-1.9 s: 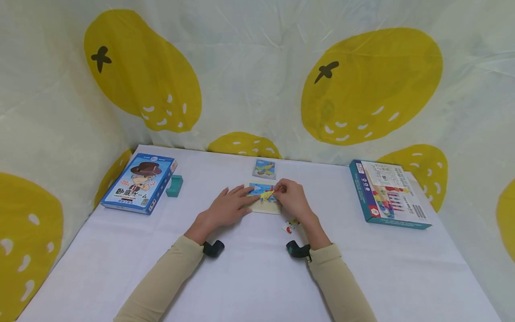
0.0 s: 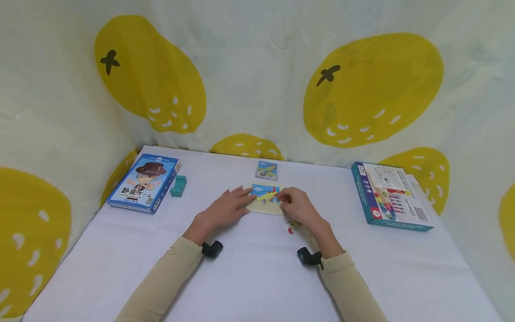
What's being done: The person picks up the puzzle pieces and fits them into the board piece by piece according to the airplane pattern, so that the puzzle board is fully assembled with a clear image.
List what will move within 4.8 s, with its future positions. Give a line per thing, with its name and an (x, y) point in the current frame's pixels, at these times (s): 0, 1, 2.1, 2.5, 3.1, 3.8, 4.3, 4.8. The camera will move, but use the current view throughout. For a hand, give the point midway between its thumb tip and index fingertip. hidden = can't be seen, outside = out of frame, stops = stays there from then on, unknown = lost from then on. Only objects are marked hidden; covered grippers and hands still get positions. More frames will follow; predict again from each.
white puzzle piece with red patch: (291, 229) (287, 225) (281, 215) (270, 203) (263, 205) (258, 205) stops
right hand: (284, 204) (290, 227) (282, 217) (275, 203) (270, 203) (264, 203) stops

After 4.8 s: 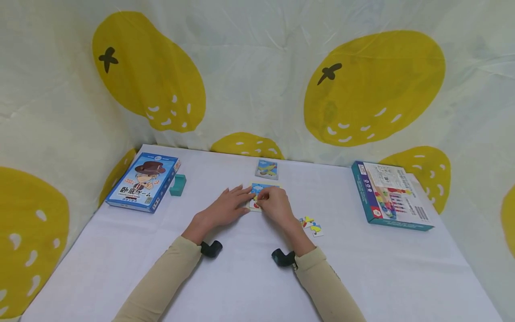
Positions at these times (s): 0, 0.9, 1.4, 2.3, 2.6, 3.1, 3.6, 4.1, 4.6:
red, yellow and blue puzzle piece: (307, 221) (307, 221) (306, 221) (304, 221) (305, 222) (300, 222) (291, 214) (281, 205) (265, 203)
right hand: (262, 202) (267, 201) (286, 201) (307, 223) (309, 224) (305, 223) (298, 215) (288, 206) (276, 204)

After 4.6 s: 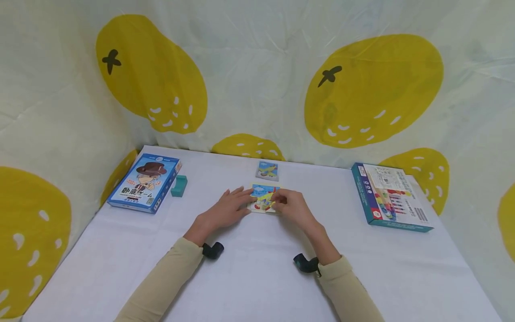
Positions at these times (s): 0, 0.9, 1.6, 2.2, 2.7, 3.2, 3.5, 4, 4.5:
right hand: (277, 205) (271, 203) (273, 205) (276, 205) (287, 202) (302, 215) (312, 226) (316, 228) (316, 229)

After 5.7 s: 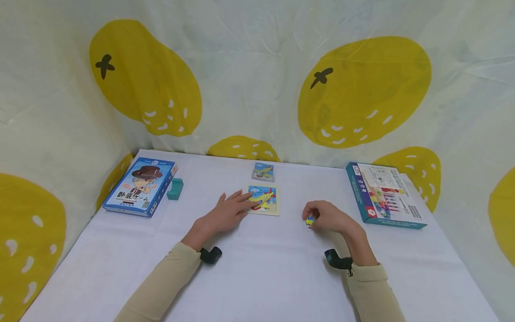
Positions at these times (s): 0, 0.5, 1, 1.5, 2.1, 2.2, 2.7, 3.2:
white, yellow and blue corner puzzle piece: (310, 221) (303, 210) (292, 208) (274, 206) (270, 206) stops
right hand: (313, 225) (308, 209) (297, 208) (284, 202) (279, 203) stops

